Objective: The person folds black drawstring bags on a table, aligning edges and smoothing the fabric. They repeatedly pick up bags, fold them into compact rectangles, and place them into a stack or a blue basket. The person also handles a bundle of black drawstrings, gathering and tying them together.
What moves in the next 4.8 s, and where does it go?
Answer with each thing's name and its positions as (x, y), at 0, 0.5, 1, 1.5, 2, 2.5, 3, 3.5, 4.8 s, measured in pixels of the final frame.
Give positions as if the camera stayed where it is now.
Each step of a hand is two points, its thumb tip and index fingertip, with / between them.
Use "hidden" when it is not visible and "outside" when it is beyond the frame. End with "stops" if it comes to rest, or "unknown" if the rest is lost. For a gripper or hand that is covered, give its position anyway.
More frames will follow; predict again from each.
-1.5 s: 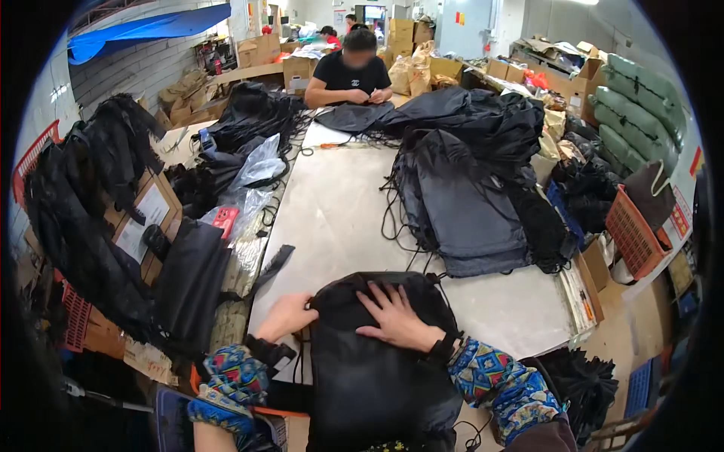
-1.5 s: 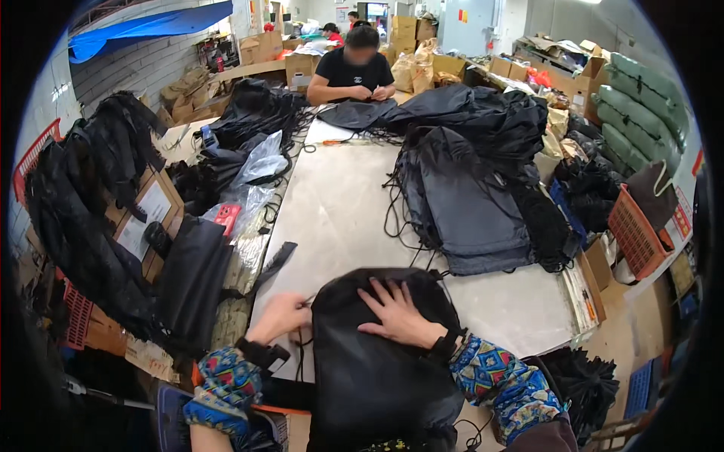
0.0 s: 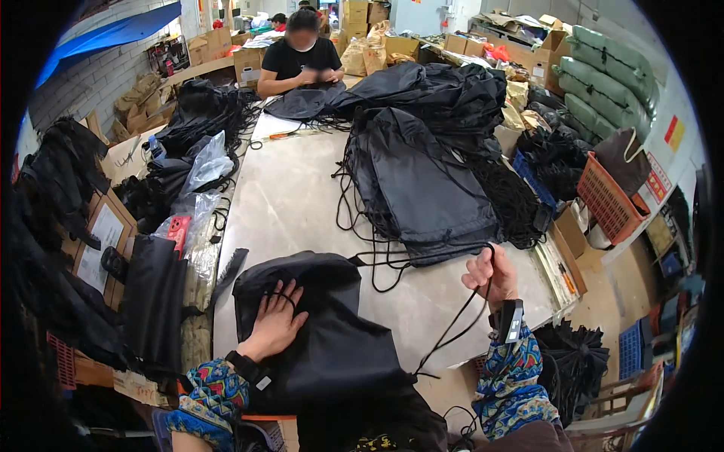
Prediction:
black drawstring bag: (322, 333) (327, 319) (318, 305) (316, 304) (324, 319) (326, 336) (319, 340) (319, 341) (318, 307)
left hand: (305, 313)/(298, 287) (302, 355)/(282, 323) (281, 329)/(271, 323) (294, 314)/(283, 315) (243, 286)/(248, 281) (310, 319)/(314, 297) (303, 325)/(300, 307) (289, 346)/(297, 329) (341, 318)/(333, 290)
right hand: (484, 255)/(478, 260) (371, 330)/(382, 309) (355, 333)/(370, 326) (343, 299)/(348, 301) (372, 253)/(365, 248) (400, 290)/(387, 276) (372, 345)/(337, 343) (377, 350)/(345, 342) (377, 290)/(375, 281)

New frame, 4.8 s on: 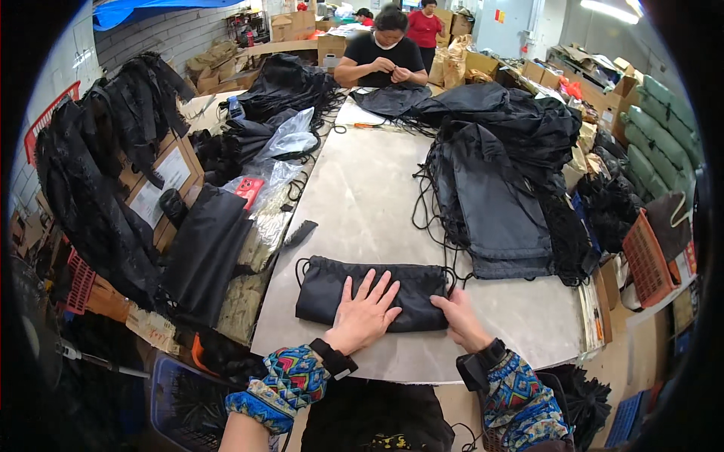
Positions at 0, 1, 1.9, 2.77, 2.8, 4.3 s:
black drawstring bag: (373, 296) (359, 297) (192, 225) (207, 241) stops
black drawstring bag: (500, 203) (500, 203) (500, 203) (508, 221) (498, 232) (397, 319)
left hand: (396, 311)/(395, 283) (314, 269)/(302, 271) (163, 255)/(166, 251) (173, 271)/(160, 253) (209, 272)/(199, 251) (348, 257)/(338, 253)
right hand: (435, 292)/(435, 284) (390, 304)/(407, 275) (411, 295)/(417, 274) (484, 250)/(481, 250) (471, 265)/(467, 265) (401, 281)/(425, 260)

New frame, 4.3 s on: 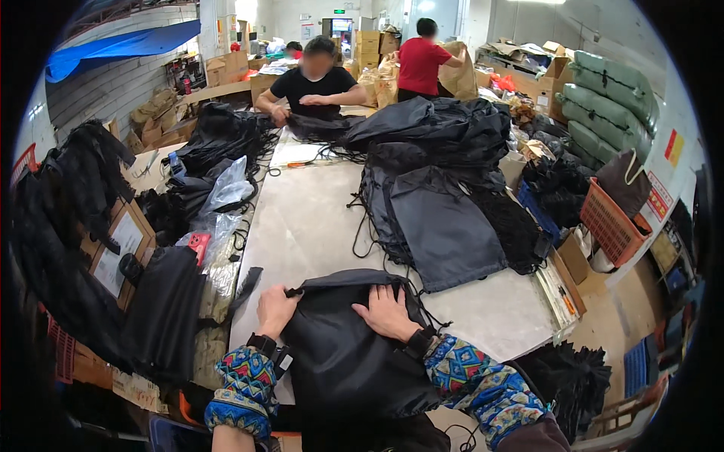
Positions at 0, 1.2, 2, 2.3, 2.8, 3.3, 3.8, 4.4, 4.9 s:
black drawstring bag: (353, 345) (339, 346) (331, 334) (326, 334) (331, 336) (338, 357) (335, 361) (337, 359) (335, 337)
left hand: (298, 294)/(289, 293) (331, 325)/(319, 298) (302, 330)/(285, 320) (314, 348)/(304, 343) (257, 303)/(260, 295) (325, 341)/(329, 323) (329, 361)/(348, 344) (282, 405)/(308, 379) (277, 334)/(268, 341)
right hand: (353, 308)/(373, 283) (359, 287)/(364, 267) (370, 346)/(385, 327) (340, 340)/(349, 332) (380, 279)/(372, 274) (400, 295)/(388, 281) (392, 358)/(363, 354) (390, 364)/(370, 344) (388, 329)/(386, 333)

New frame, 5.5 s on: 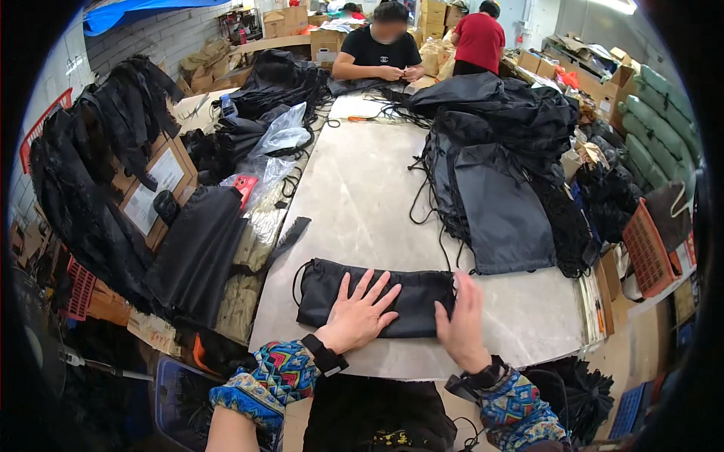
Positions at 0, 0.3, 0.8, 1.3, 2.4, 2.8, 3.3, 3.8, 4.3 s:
black drawstring bag: (376, 301) (374, 300) (371, 318) (182, 239) (181, 233) stops
black drawstring bag: (502, 210) (502, 210) (502, 210) (502, 210) (396, 303) (380, 317) (376, 323) (381, 322) (383, 327)
left hand: (393, 316)/(397, 286) (375, 300)/(367, 274) (351, 299)/(344, 287) (164, 235)/(159, 232) (378, 320)/(384, 295) (379, 343)/(378, 313) (334, 256)/(332, 251) (340, 272)/(340, 267) (351, 271)/(345, 269)
right hand: (428, 305)/(436, 282) (397, 320)/(421, 284) (425, 313)/(434, 285) (419, 325)/(417, 305) (407, 300)/(403, 275) (384, 284)/(381, 261) (378, 301)/(382, 275) (377, 303)/(385, 273) (376, 303)/(393, 271)

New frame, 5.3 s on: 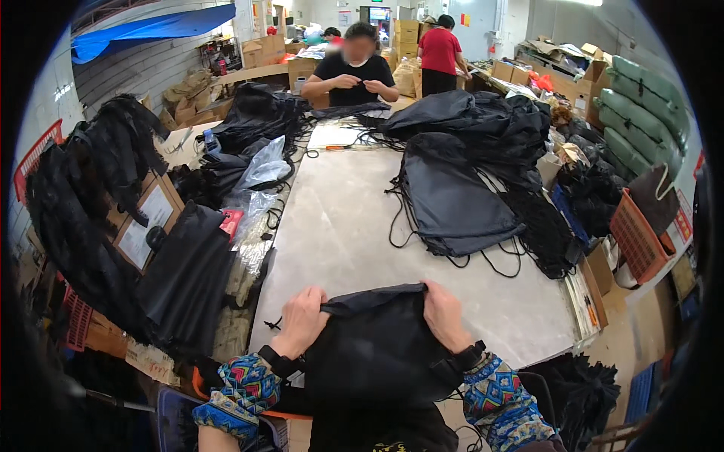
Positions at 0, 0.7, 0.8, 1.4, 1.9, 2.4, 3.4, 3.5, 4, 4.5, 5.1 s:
black drawstring bag: (373, 348) (364, 349) (367, 348) (373, 340) (369, 343) (371, 339) (392, 340) (376, 331) (355, 327) stops
left hand: (332, 307)/(324, 297) (312, 286)/(308, 284) (312, 286)/(304, 282) (323, 284)/(320, 294) (335, 286)/(321, 292) (309, 289)/(314, 291) (203, 340)/(205, 318) (271, 336)/(278, 308) (364, 307)/(356, 277) (354, 301)/(346, 273) (331, 343)/(328, 319)
right hand: (428, 292)/(424, 281) (433, 299)/(428, 295) (438, 295)/(431, 295) (436, 291)/(438, 286) (363, 317)/(369, 291) (373, 310)/(371, 286) (369, 307)/(374, 278) (360, 294)/(365, 269) (397, 285)/(397, 276) (521, 281)/(503, 276) (387, 343)/(399, 334)

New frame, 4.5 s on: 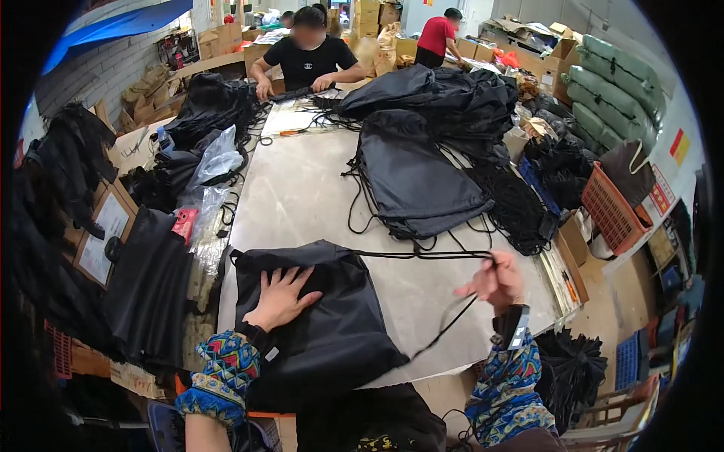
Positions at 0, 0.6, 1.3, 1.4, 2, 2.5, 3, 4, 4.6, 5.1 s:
black drawstring bag: (317, 322) (322, 320) (322, 299) (324, 298) (329, 321) (326, 321) (328, 321) (320, 339) (321, 328) (320, 330)
left hand: (318, 295)/(307, 265) (298, 342)/(292, 316) (265, 284)/(253, 274) (257, 270)/(246, 261) (285, 287)/(286, 258) (313, 280)/(318, 258) (314, 304)/(348, 287) (263, 384)/(266, 343) (257, 346)/(248, 340) (347, 334)/(328, 303)
right hand: (494, 265)/(474, 261) (356, 337)/(367, 326) (368, 266)/(378, 259) (377, 247)/(384, 240) (384, 251)/(377, 248) (310, 344)/(290, 330) (397, 325)/(374, 310) (381, 319)/(379, 322) (373, 303)/(383, 319) (380, 301)/(387, 284)

